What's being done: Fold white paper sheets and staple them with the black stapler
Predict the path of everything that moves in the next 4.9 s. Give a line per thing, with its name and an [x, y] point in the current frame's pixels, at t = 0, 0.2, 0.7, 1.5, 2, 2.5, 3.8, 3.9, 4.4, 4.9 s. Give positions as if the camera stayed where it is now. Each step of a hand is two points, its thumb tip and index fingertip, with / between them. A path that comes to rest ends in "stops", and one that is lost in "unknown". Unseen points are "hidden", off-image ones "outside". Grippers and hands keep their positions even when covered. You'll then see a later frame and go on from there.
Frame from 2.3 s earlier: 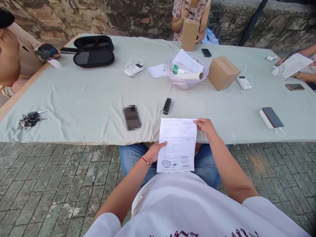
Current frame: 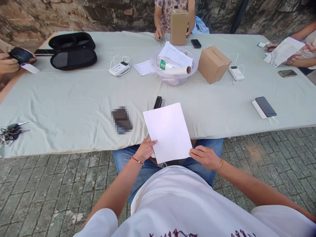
stack of white paper sheets: [168, 132] [165, 135] [163, 138] [162, 137] [160, 140] [160, 139] [175, 135] [170, 136] [173, 132] [169, 132]
left hand: [158, 141]/[159, 135] [157, 144]/[158, 137] [156, 141]/[155, 136] [155, 146]/[154, 141] [156, 150]/[159, 146] [160, 150]/[162, 147] [150, 135]/[152, 136] [153, 123]/[153, 122] [161, 123]/[162, 124] [156, 125]/[157, 127]
right hand: [196, 157]/[188, 156] [195, 153]/[188, 153] [191, 150]/[186, 149] [187, 146]/[188, 147] [187, 147]/[183, 140] [186, 145]/[185, 144] [181, 113]/[184, 114] [174, 113]/[177, 113] [160, 112]/[160, 113] [154, 115]/[156, 115]

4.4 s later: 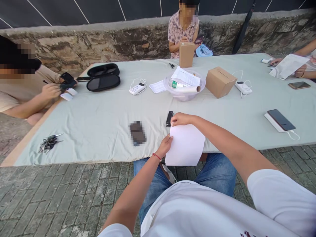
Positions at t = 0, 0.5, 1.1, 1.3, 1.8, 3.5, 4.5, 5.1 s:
stack of white paper sheets: [185, 145] [181, 145] [175, 145] [177, 146] [176, 146] [183, 141] [183, 144] [183, 144]
left hand: [174, 135]/[174, 137] [169, 138]/[169, 140] [160, 130]/[161, 134] [161, 130]/[161, 135] [159, 130]/[160, 134] [163, 128]/[165, 133] [167, 129]/[166, 136] [166, 129]/[165, 136]
right hand: [173, 125]/[172, 126] [167, 128]/[169, 128] [161, 130]/[164, 129] [162, 132]/[165, 131] [182, 125]/[178, 124] [194, 125]/[189, 127] [192, 126]/[191, 124] [194, 125]/[192, 123]

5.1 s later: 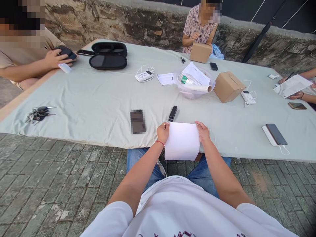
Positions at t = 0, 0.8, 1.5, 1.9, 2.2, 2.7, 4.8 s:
stack of white paper sheets: [182, 141] [181, 141] [178, 141] [178, 143] [178, 143] [177, 142] [176, 140]
left hand: [168, 123]/[166, 130] [169, 124]/[167, 130] [168, 124]/[168, 128] [168, 125]/[169, 127] [168, 125]/[168, 128] [169, 124]/[169, 127] [171, 121]/[170, 120]
right hand: [197, 125]/[195, 123] [178, 123]/[174, 122] [169, 125]/[171, 126] [170, 124]/[166, 122] [170, 125]/[164, 123] [169, 124]/[169, 125] [195, 125]/[194, 126]

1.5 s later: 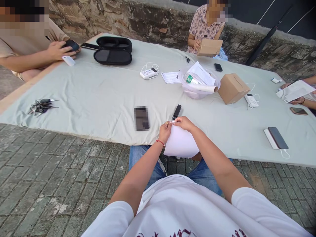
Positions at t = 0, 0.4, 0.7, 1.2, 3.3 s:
left hand: [172, 122]/[172, 127] [172, 123]/[172, 126] [172, 124]/[172, 127] [173, 123]/[173, 125] [175, 120]/[174, 119]
right hand: [173, 124]/[175, 125] [174, 123]/[169, 121] [174, 124]/[168, 121] [173, 122]/[172, 124] [198, 125]/[197, 126]

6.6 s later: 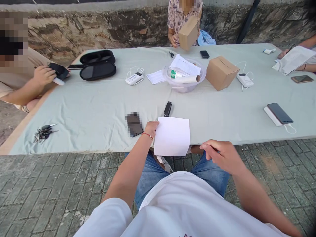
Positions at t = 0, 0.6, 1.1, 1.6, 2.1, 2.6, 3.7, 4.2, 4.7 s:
stack of white paper sheets: [172, 136] [176, 144] [187, 144] [191, 142] [193, 143] [188, 144] stops
right hand: [208, 159]/[205, 164] [190, 150]/[188, 147] [202, 147]/[203, 150] [206, 144]/[204, 145] [208, 147]/[207, 146] [200, 151]/[200, 148] [204, 145]/[202, 143] [209, 143]/[207, 143] [204, 142]/[203, 142]

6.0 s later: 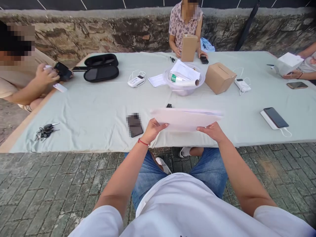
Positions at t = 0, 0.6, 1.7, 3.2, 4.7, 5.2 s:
stack of white paper sheets: [185, 120] [181, 119] [190, 153] [183, 150] [181, 151] [179, 151]
left hand: [169, 125]/[169, 120] [171, 134]/[169, 125] [175, 145]/[177, 146] [171, 126]/[172, 129] stops
right hand: [197, 129]/[195, 122] [188, 129]/[187, 120] [199, 143]/[197, 142] [190, 124]/[187, 122] [167, 127]/[168, 128] [168, 126]/[164, 127]

